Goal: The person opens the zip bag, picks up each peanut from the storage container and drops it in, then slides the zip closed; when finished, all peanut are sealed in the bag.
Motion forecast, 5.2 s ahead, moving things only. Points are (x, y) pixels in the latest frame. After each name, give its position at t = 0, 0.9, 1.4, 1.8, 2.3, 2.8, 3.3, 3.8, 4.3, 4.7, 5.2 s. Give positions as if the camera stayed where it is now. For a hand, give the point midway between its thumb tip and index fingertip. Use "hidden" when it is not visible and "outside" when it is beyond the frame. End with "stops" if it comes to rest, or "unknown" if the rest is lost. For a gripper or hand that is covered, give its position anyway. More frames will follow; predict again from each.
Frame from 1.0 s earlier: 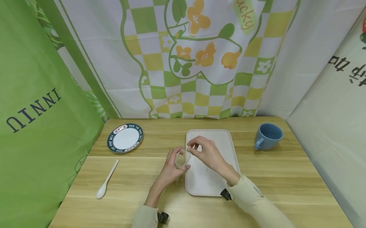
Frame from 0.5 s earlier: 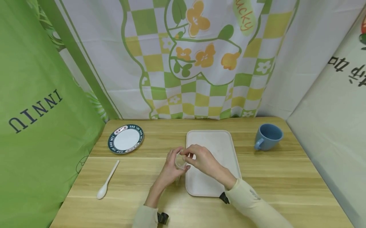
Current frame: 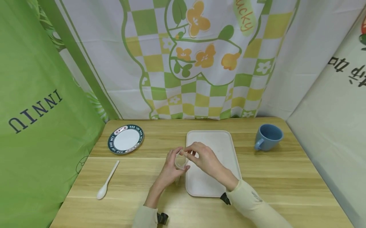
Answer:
clear zip bag: (181, 163) (178, 161) (176, 163) (173, 169) (172, 170) (171, 174) stops
left hand: (189, 157) (182, 155) (173, 152) (164, 159) (167, 162) (168, 164) (169, 164) (170, 164) (172, 163) stops
right hand: (187, 154) (184, 168) (188, 161) (188, 160) (173, 162) (171, 166) (171, 165) (173, 165) (175, 165) (177, 163) (178, 164)

